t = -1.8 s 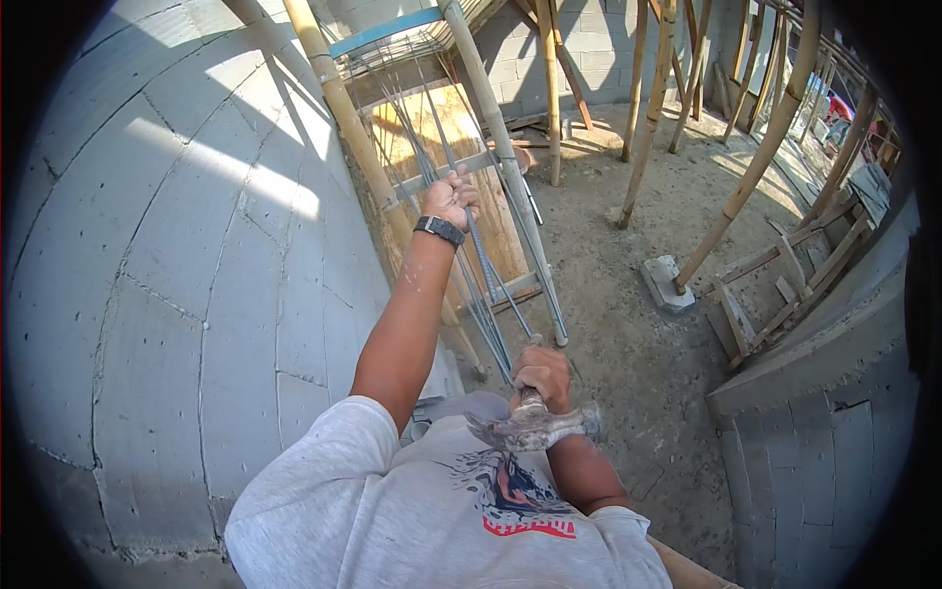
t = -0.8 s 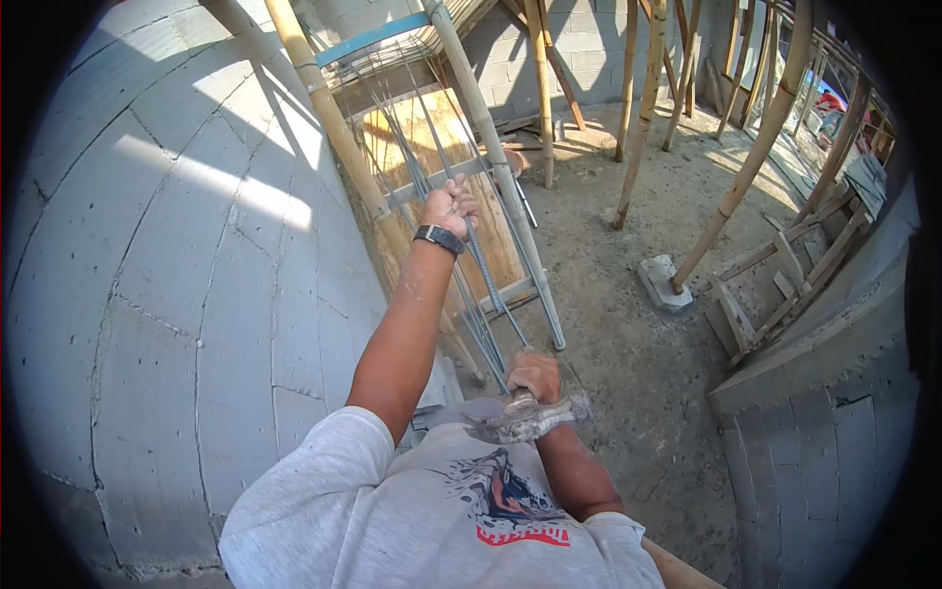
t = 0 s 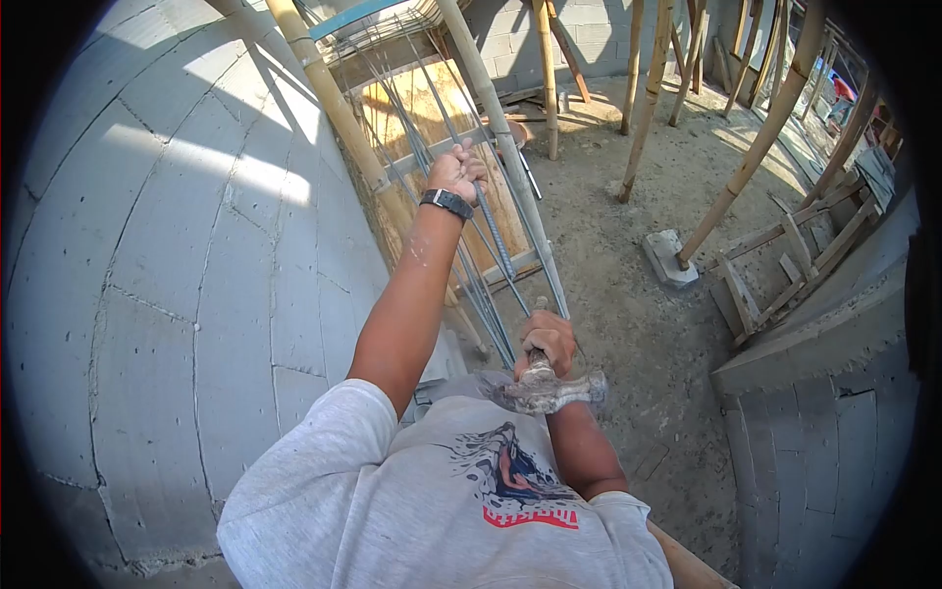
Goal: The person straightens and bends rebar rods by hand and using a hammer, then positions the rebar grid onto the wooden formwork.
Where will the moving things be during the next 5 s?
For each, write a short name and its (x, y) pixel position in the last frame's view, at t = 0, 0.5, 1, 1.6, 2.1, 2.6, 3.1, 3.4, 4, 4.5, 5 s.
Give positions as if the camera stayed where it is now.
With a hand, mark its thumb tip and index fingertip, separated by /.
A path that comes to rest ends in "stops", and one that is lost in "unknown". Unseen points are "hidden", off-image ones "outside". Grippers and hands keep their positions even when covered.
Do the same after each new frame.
steel claw hammer: (542, 383) (546, 325) (555, 397) (544, 360) (515, 292) (523, 301) (530, 380) (528, 333) (567, 315) (579, 343) (529, 311)
left hand: (459, 145)/(469, 139) (478, 150)/(477, 137) (467, 139)/(473, 135) (462, 141)/(468, 137) (462, 145)/(465, 136) (462, 139)/(468, 132) (464, 137)/(466, 129) (449, 145)/(455, 140) (496, 169)/(509, 166) (479, 156)/(493, 153) (454, 140)/(466, 135)
right hand: (500, 342)/(524, 330) (525, 327)/(537, 329) (517, 345)/(538, 333) (520, 347)/(532, 338) (503, 301)/(512, 299) (494, 315)/(514, 305) (509, 339)/(515, 330) (502, 323)/(508, 317) (570, 321)/(556, 332) (580, 354)/(567, 370) (508, 296)/(508, 297)

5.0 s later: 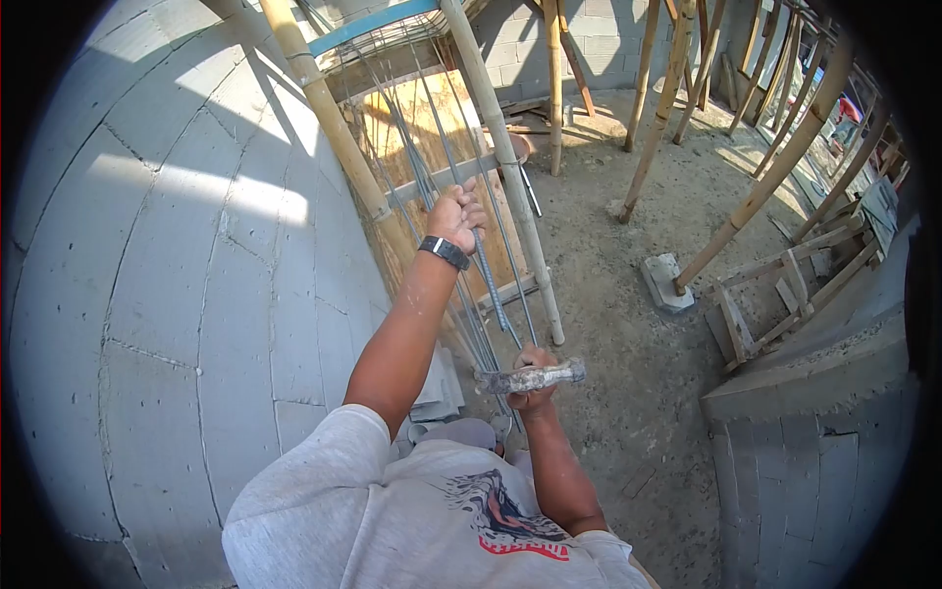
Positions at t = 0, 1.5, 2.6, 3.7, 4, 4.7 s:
steel claw hammer: (530, 380) (560, 369) (547, 377) (567, 337) stops
bunch of steel rebar rods: (449, 233) (441, 222) (452, 226) (453, 226) (449, 214) (439, 208)
left hand: (460, 186)/(473, 181) (478, 235)/(495, 242) (485, 260)/(502, 271) (496, 276)/(513, 287) (502, 268)/(516, 286) (505, 273)/(521, 294)
right hand: (511, 369)/(510, 361) (544, 373)/(548, 373) (531, 376)/(534, 392) (552, 336)/(557, 346) (549, 323)/(550, 338) (553, 337)/(562, 342)

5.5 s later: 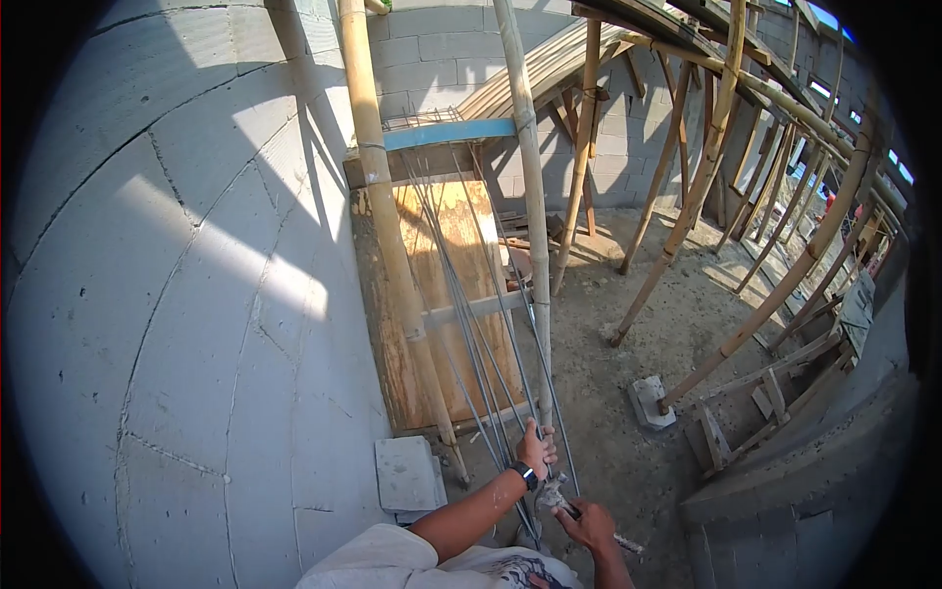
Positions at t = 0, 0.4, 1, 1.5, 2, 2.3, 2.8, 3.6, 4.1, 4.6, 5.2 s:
steel claw hammer: (570, 509) (574, 506) (578, 501) (586, 503) (583, 482) (587, 473) (585, 492) (584, 493) (585, 500) (580, 517) (598, 513)
left hand: (531, 418)/(550, 431) (531, 418)/(550, 432) (534, 416)/(552, 431) (537, 414)/(555, 429) (542, 411)/(559, 429) (542, 406)/(557, 425) (537, 405)/(553, 424) (533, 406)/(550, 425) (531, 413)/(546, 428) (529, 416)/(542, 432) (557, 424)/(562, 427)
right hand: (556, 512)/(570, 509) (562, 512)/(577, 504) (567, 509)/(580, 497) (580, 515)/(586, 503) (581, 492)/(588, 478) (584, 486)/(589, 471) (589, 495)/(590, 482) (584, 503)/(589, 484) (582, 510)/(589, 494) (575, 526)/(584, 511) (604, 519)/(601, 509)

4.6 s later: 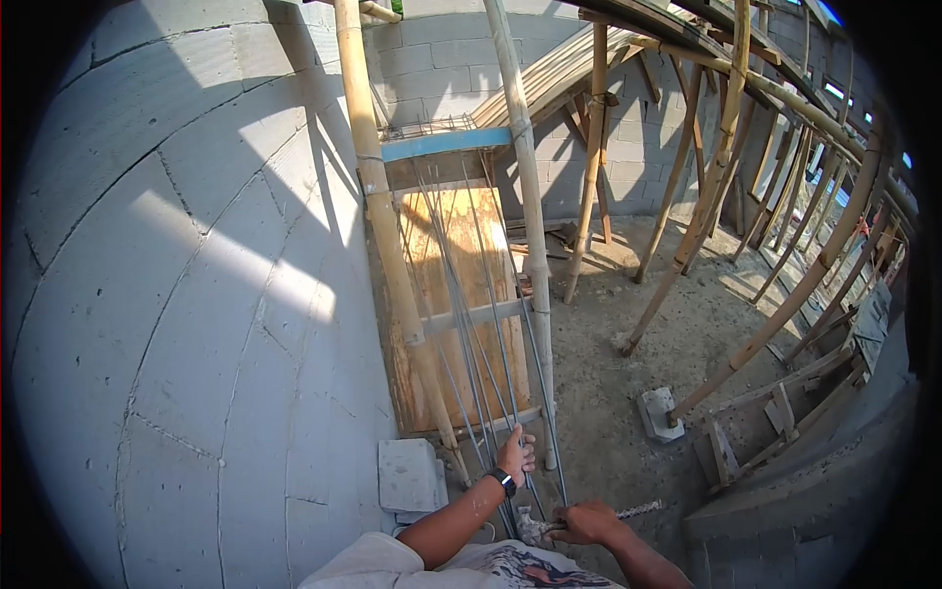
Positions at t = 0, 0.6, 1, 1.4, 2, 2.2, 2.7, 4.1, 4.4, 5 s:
steel claw hammer: (559, 529) (578, 527) (607, 547) (595, 524) (596, 534) (588, 531) (585, 537) (575, 524) (575, 525) (568, 510)
bunch of steel rebar rods: (475, 350) (484, 371) (494, 395) (492, 391) (488, 391) (487, 388) (485, 388) (479, 365) stops
left hand: (518, 424)/(530, 441) (546, 433)/(552, 437) (562, 436)/(569, 437) (560, 436)/(567, 437) (558, 435)/(568, 438) (558, 435)/(568, 440) (555, 438)/(567, 441) (549, 441)/(562, 443) stops
right hand: (552, 537)/(565, 523) (584, 533)/(583, 523) (624, 553)/(626, 546) (617, 528)/(616, 527) (609, 529)/(614, 521) (605, 537)/(611, 529) (604, 543)/(609, 539) (583, 535)/(590, 527) (580, 537)/(587, 530) (563, 533)/(579, 533)

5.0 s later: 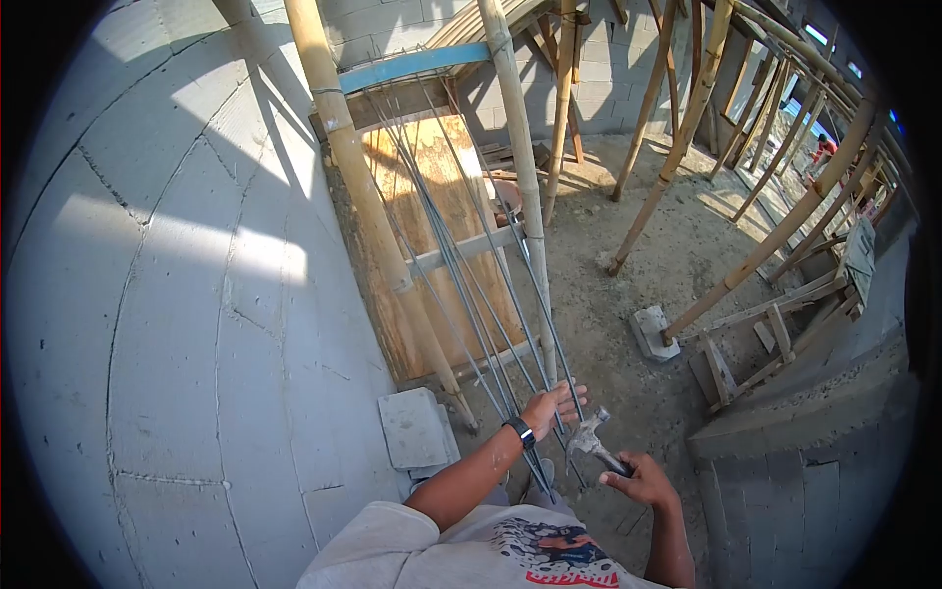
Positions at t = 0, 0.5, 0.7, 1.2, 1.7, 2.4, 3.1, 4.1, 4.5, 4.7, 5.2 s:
steel claw hammer: (603, 454) (598, 456) (593, 463) (590, 468) (632, 486) (605, 475) (609, 488) (613, 503) (619, 483) (620, 493) (604, 489)
bunch of steel rebar rods: (477, 297) (479, 303) (481, 303) (480, 313) (491, 319) (523, 327) (531, 320) (532, 318) (531, 316) (529, 312) (501, 311)
left hand: (565, 383)/(574, 381) (565, 384)/(576, 382) (566, 385)/(577, 384) (561, 390)/(564, 393) (578, 393)/(583, 393) (591, 390)/(593, 388) (594, 387)/(595, 392) (596, 387)/(597, 393) (596, 386)/(598, 393) (596, 387)/(597, 392) (574, 386)/(574, 394)
right hand: (603, 479)/(617, 476) (590, 480)/(603, 484) (586, 485)/(597, 489) (578, 487)/(592, 491) (628, 482)/(620, 492) (597, 465)/(595, 466) (600, 479)/(598, 481) (603, 485)/(603, 487) (604, 474)/(605, 477) (611, 485)/(609, 489) (594, 486)/(594, 484)

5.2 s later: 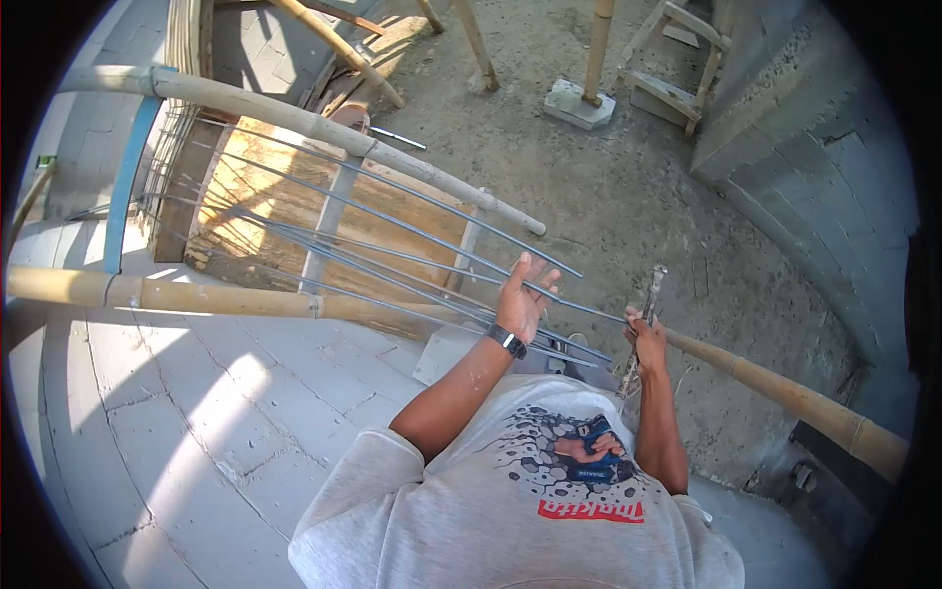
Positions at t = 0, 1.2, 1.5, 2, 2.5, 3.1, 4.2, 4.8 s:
steel claw hammer: (648, 312) (609, 362) (631, 358) (602, 359) (597, 363) (550, 363) (622, 379) (651, 377)
bunch of steel rebar rods: (390, 258) (388, 293) (388, 295) (380, 284) (374, 285) (362, 273) (378, 291) (367, 290)
left hand: (523, 257)/(536, 255) (369, 296)/(382, 280) (397, 295)/(411, 284) (372, 278)/(386, 269) (369, 283)/(387, 273) (348, 267)/(360, 258) (401, 298)/(426, 300) (397, 292)/(426, 282)
right hand: (635, 317)/(634, 314) (608, 387)/(619, 369) (626, 382)/(635, 377) (596, 382)/(603, 378) (589, 383)/(599, 383) (545, 387)/(557, 387) (622, 410)/(631, 404) (650, 406)/(661, 400)

